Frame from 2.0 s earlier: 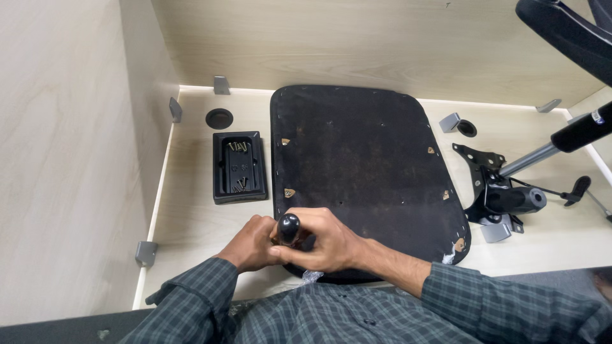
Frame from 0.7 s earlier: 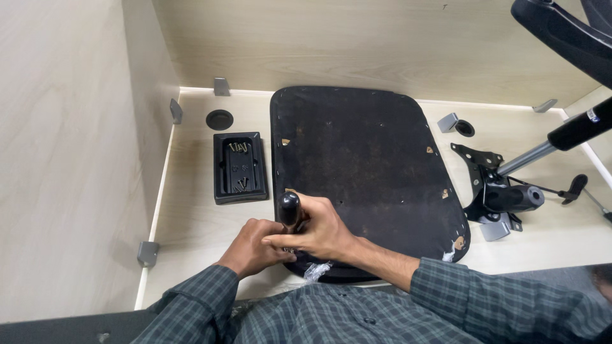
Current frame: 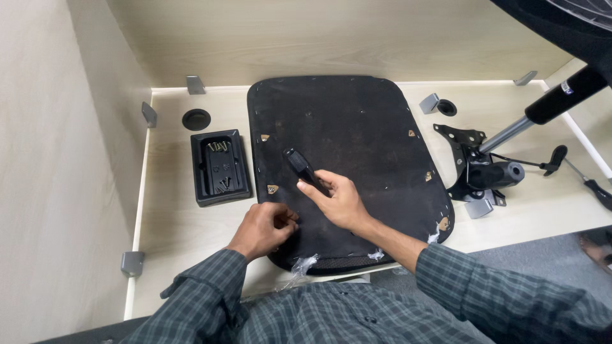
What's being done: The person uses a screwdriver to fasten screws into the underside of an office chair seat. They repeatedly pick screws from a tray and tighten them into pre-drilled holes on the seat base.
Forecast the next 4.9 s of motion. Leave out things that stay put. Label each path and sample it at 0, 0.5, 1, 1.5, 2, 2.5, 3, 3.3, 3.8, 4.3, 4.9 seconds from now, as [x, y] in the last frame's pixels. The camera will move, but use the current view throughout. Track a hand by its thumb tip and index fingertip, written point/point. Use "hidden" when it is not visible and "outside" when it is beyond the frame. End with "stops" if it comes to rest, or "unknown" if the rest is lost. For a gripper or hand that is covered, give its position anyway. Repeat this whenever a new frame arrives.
black-handled screwdriver: [311, 179] [325, 194] [336, 183] [306, 156] [298, 157] [308, 161] [307, 162] [308, 162] [331, 171] [390, 164] [400, 167]
small metal screw: hidden hidden hidden hidden hidden hidden hidden [229, 142] [258, 138] [364, 158] [375, 169]
left hand: [293, 226]/[293, 219] [299, 203]/[298, 194] [294, 209]/[284, 207] [270, 163]/[271, 163] [219, 168]/[220, 168] [220, 159]/[220, 148] [227, 157]/[230, 154] [229, 150]/[230, 148] [260, 139]/[257, 139] [370, 158]/[360, 150] [379, 169]/[370, 164]
right hand: [301, 185]/[305, 190] [316, 197]/[313, 198] [325, 186]/[334, 192] [286, 164]/[297, 163] [282, 167]/[287, 160] [290, 166]/[299, 164] [291, 169]/[299, 166] [293, 167]/[301, 166] [314, 172]/[322, 174] [373, 167]/[380, 167] [381, 174]/[390, 170]

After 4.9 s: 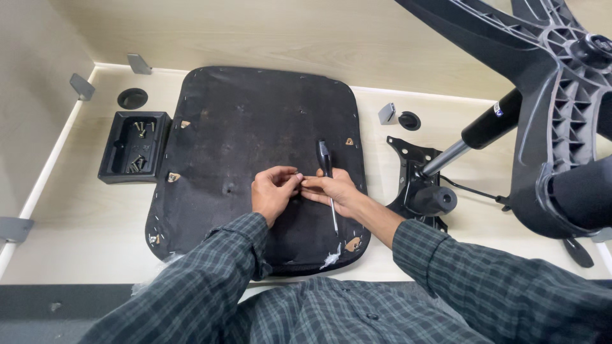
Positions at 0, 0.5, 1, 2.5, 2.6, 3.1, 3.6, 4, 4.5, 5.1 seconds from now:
black-handled screwdriver: [328, 177] [331, 179] [384, 136] [335, 157] [329, 157] [300, 156] [235, 151] [219, 148] [237, 152] [248, 155]
small metal screw: [298, 175] [300, 176] [351, 178] [311, 165] [304, 165] [275, 159] [215, 151] [163, 141] hidden hidden
left hand: [300, 175]/[296, 170] [300, 177]/[298, 168] [352, 180]/[349, 174] [306, 162]/[310, 161] [301, 163]/[306, 162] [270, 156]/[276, 156] [204, 150]/[210, 146] [164, 147]/[160, 144] [150, 151]/[152, 143] [165, 136]/[157, 136]
right hand: [307, 181]/[317, 178] [308, 181]/[320, 179] [373, 132]/[372, 137] [324, 149]/[324, 155] [320, 149]/[320, 155] [296, 143]/[289, 153] [233, 133]/[227, 143] [218, 130]/[212, 140] [235, 135]/[233, 145] [239, 142]/[236, 152]

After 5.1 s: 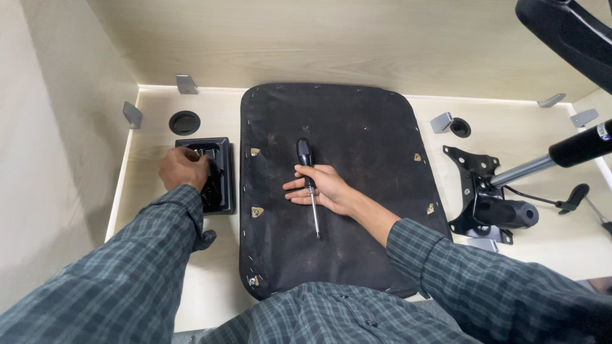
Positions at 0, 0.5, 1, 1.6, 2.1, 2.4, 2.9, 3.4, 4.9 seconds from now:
black-handled screwdriver: [309, 179] [310, 180] [310, 180] [319, 188] [348, 194] [390, 180] [447, 164] [486, 197] [493, 243]
small metal screw: hidden hidden [212, 156] [228, 147] [285, 165] [322, 175] [381, 190] [429, 234] [437, 265]
left hand: [205, 157]/[195, 157] [212, 160]/[204, 153] [212, 166]/[208, 162] [228, 151]/[224, 146] [289, 168]/[283, 161] [324, 176]/[318, 169] [384, 193]/[380, 182] [428, 240]/[425, 227] [437, 269]/[435, 258]
right hand: [299, 166]/[295, 175] [301, 167]/[298, 175] [301, 168]/[298, 175] [311, 174]/[305, 183] [342, 182]/[336, 191] [384, 169]/[379, 176] [441, 154]/[435, 158] [476, 192]/[471, 192] [480, 246]/[479, 247]

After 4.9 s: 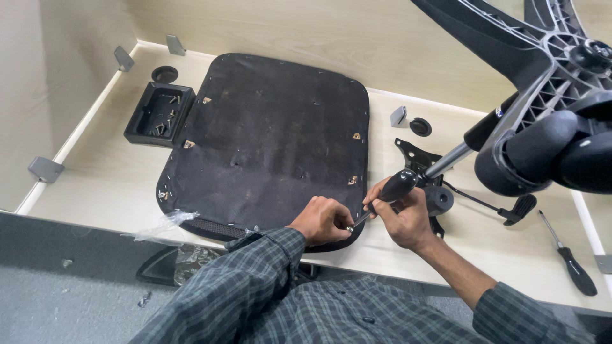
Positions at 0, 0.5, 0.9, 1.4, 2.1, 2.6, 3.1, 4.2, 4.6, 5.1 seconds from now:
black-handled screwdriver: [386, 198] [381, 199] [372, 200] [359, 204] [374, 202] [375, 202] [379, 205] [374, 212] [374, 217] [369, 198]
left hand: [348, 233]/[351, 223] [347, 233]/[348, 223] [351, 235]/[346, 225] [351, 238]/[348, 229] [346, 241]/[342, 231] [351, 236]/[347, 225] [348, 241]/[345, 230] [348, 246]/[343, 235] stops
right hand: [375, 201]/[372, 199] [370, 203]/[365, 203] [357, 212]/[359, 203] [348, 219]/[354, 207] [362, 213]/[367, 199] [362, 212]/[368, 197] [370, 220]/[360, 204] [356, 228]/[361, 217] [358, 233]/[355, 217] [362, 222]/[360, 205]

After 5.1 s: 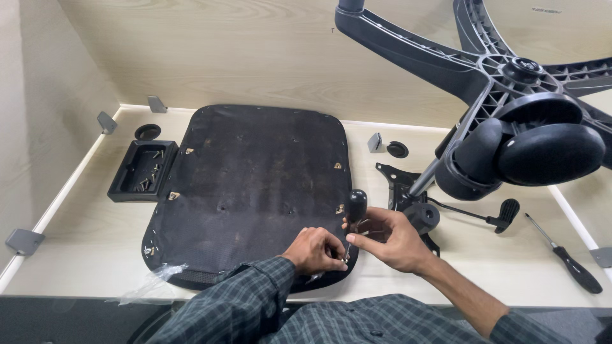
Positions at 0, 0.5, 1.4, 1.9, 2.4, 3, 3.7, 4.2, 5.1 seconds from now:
black-handled screwdriver: [355, 217] [363, 221] [356, 239] [357, 240] [357, 242] [355, 241] [356, 239] [364, 224] [363, 207]
left hand: [343, 269]/[339, 262] [343, 265]/[339, 260] [346, 268]/[337, 259] [345, 269]/[336, 260] [347, 266]/[337, 258] [343, 270]/[330, 259] [339, 262]/[341, 256] [336, 259]/[337, 255] [342, 259]/[338, 254]
right hand: [352, 241]/[348, 225] [353, 241]/[347, 225] [347, 258]/[352, 251] [346, 263]/[352, 251] [346, 260]/[350, 250] [347, 261]/[347, 253] [347, 260]/[354, 253] [344, 226]/[356, 234] [343, 208]/[350, 221]

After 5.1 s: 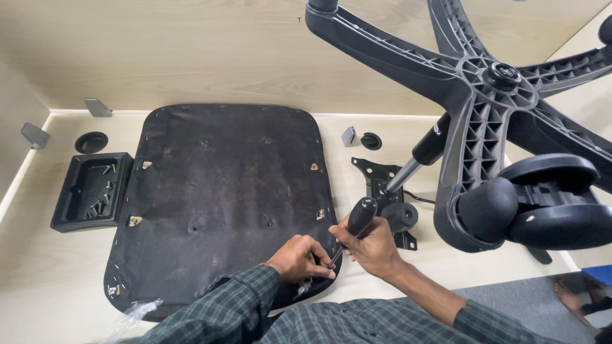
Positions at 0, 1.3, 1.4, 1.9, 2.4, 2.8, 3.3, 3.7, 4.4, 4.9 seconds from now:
black-handled screwdriver: [354, 227] [338, 238] [336, 236] [329, 231] [334, 233] [328, 229] [331, 236] [334, 230] [339, 231] [344, 232]
right hand: [334, 231]/[341, 241] [331, 257]/[319, 243] [329, 255]/[321, 242] [325, 254]/[319, 235] [329, 252]/[316, 238] [327, 254]/[318, 236] [319, 255]/[323, 238] [325, 251]/[318, 240] [326, 251]/[328, 233] [329, 257]/[327, 242]

